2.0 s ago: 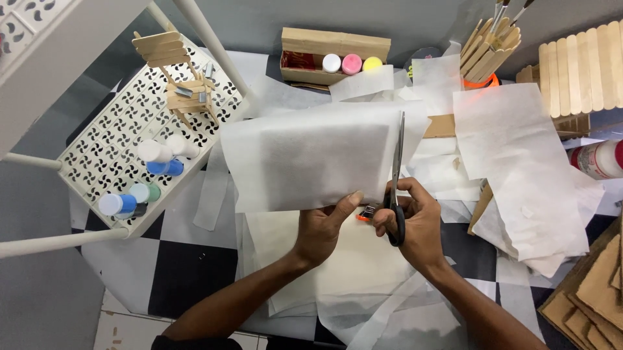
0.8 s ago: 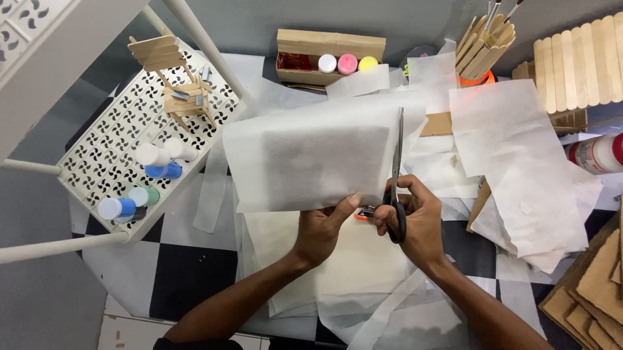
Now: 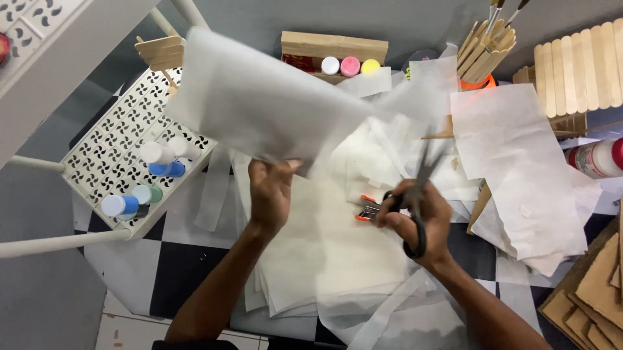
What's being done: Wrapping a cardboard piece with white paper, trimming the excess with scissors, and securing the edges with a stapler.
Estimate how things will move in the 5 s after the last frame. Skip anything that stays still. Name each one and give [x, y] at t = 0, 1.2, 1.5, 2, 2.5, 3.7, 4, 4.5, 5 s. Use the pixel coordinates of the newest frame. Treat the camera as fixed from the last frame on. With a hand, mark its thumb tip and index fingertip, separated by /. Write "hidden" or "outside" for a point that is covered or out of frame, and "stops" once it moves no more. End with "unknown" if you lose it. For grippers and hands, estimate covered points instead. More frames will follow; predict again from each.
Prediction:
cardboard piece wrapped in white paper: [273, 109] [378, 148] [369, 128] [363, 138] [382, 144] [345, 148] [332, 147] [374, 186] [382, 202]
black-handled scissors: [417, 192] [518, 175] [508, 168] [463, 162] [484, 148] [498, 168] [469, 191] [491, 194] [513, 168]
left hand: [295, 163]/[291, 139] [323, 173]/[331, 155] [311, 162]/[314, 146] [351, 193]/[346, 168] [342, 178]/[334, 179] [299, 164]/[290, 163] [318, 189]/[324, 191] [388, 244]/[382, 236] [302, 187]/[325, 187]
right hand: [384, 215]/[393, 193] [464, 165]/[525, 136] [448, 179]/[478, 156] [417, 182]/[445, 154] [445, 178]/[461, 149] [439, 185]/[466, 158] [415, 219]/[430, 180] [436, 202]/[464, 179] [460, 201]/[475, 169]

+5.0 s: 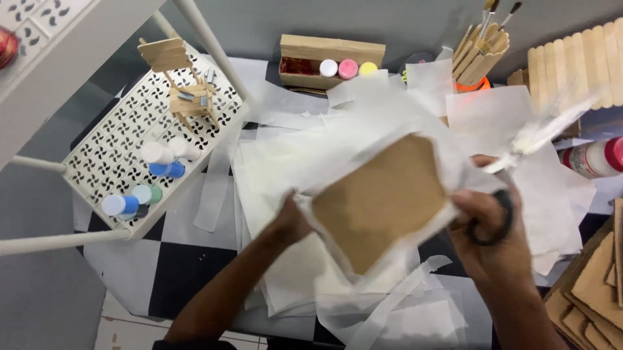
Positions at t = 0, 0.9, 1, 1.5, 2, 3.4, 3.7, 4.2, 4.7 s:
cardboard piece wrapped in white paper: [380, 199] [354, 162] [354, 161] [331, 148] [290, 130] [290, 134] [291, 134] [290, 133] [295, 138]
black-handled scissors: [506, 165] [435, 160] [435, 159] [428, 161] [396, 198] [389, 195] stops
left hand: [301, 188]/[324, 188] [315, 156]/[304, 142] [314, 155]/[307, 139] [309, 151]/[295, 130] [259, 139]/[240, 101] [262, 140]/[242, 103] [264, 139]/[243, 102] [263, 140]/[242, 103] [268, 141]/[249, 103]
right hand: [455, 198]/[469, 166] [402, 174]/[423, 158] [401, 175]/[422, 160] [399, 175]/[407, 157] [381, 224]/[383, 213] [372, 226]/[378, 206] stops

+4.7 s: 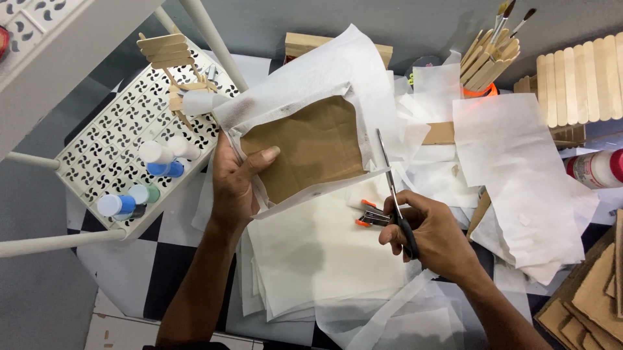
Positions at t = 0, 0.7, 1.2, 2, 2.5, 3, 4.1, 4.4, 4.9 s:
cardboard piece wrapped in white paper: [304, 143] [309, 148] [312, 151] [323, 164] [327, 170] [331, 174] [297, 157] [325, 198] [330, 198]
black-handled scissors: [395, 198] [396, 196] [397, 196] [404, 197] [407, 196] [410, 195] [429, 204] [450, 183] [439, 181]
left hand: [277, 146]/[257, 105] [280, 149]/[262, 108] [281, 151]/[266, 114] [293, 163]/[279, 121] [299, 166]/[286, 122] [302, 168]/[290, 123] [268, 155]/[260, 104] [294, 186]/[303, 136] [312, 191]/[319, 141]
right hand: [378, 236]/[384, 217] [380, 232]/[384, 213] [383, 232]/[386, 212] [386, 229]/[386, 210] [388, 227]/[388, 208] [390, 225]/[393, 207] [425, 245]/[421, 230] [419, 216]/[417, 186] [394, 198]/[414, 178]

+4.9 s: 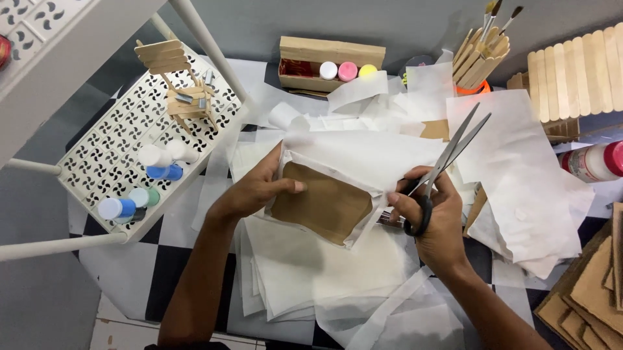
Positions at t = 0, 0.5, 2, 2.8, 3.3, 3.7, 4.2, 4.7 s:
cardboard piece wrapped in white paper: [325, 196] [328, 193] [256, 131] [278, 143] [277, 143] [277, 143] [282, 148] [290, 153]
black-handled scissors: [431, 177] [429, 177] [374, 223] [386, 211] [384, 210] stops
left hand: [307, 190]/[313, 141] [312, 184]/[313, 132] [251, 174]/[263, 136] [253, 205]/[267, 176] [263, 196]/[287, 158] [268, 195]/[296, 151] [265, 200]/[288, 167] [280, 203]/[304, 170]
right hand: [388, 194]/[408, 175] [382, 198]/[406, 176] [367, 263]/[364, 247] [369, 240]/[370, 209] [372, 240]/[372, 216] [372, 241]/[373, 223] [372, 243]/[372, 218] [365, 244]/[383, 241]

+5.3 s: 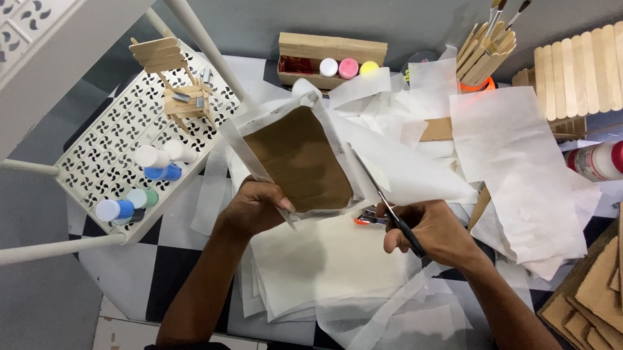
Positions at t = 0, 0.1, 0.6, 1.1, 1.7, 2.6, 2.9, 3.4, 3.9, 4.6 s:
cardboard piece wrapped in white paper: [297, 158] [298, 159] [300, 160] [307, 165] [314, 169] [325, 179] [329, 184] [332, 188] [329, 181] [326, 163]
black-handled scissors: [387, 205] [388, 205] [387, 205] [388, 203] [388, 202] [392, 197] [393, 194] [398, 193] [422, 176] [402, 185]
left hand: [286, 205]/[308, 169] [286, 207]/[304, 175] [277, 211]/[294, 183] [282, 215]/[297, 187] [299, 215]/[321, 177] [298, 220]/[314, 194] [309, 223]/[329, 194] [313, 225]/[334, 195] [305, 219]/[323, 197] [308, 205]/[319, 180]
right hand: [378, 248]/[382, 227] [378, 247]/[379, 220] [372, 244]/[380, 225] [375, 242]/[379, 221] [380, 240]/[382, 220] [374, 228]/[386, 214] [374, 230]/[383, 210] [379, 227]/[394, 212] [399, 207]/[407, 180] [402, 180]/[399, 169]

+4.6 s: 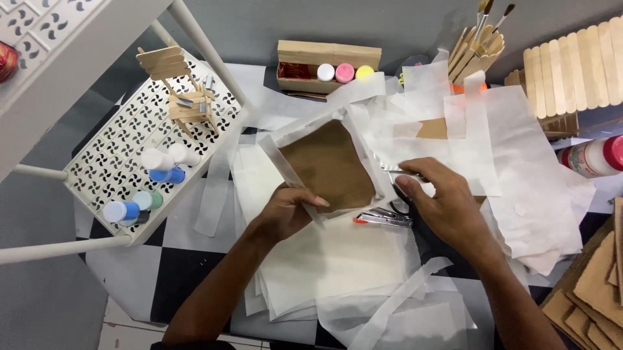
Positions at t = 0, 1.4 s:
cardboard piece wrapped in white paper: [327, 167] [370, 231]
black-handled scissors: [399, 185] [390, 169]
left hand: [310, 208]/[320, 183] [345, 196]/[353, 187]
right hand: [399, 179]/[396, 169] [395, 205]/[386, 196]

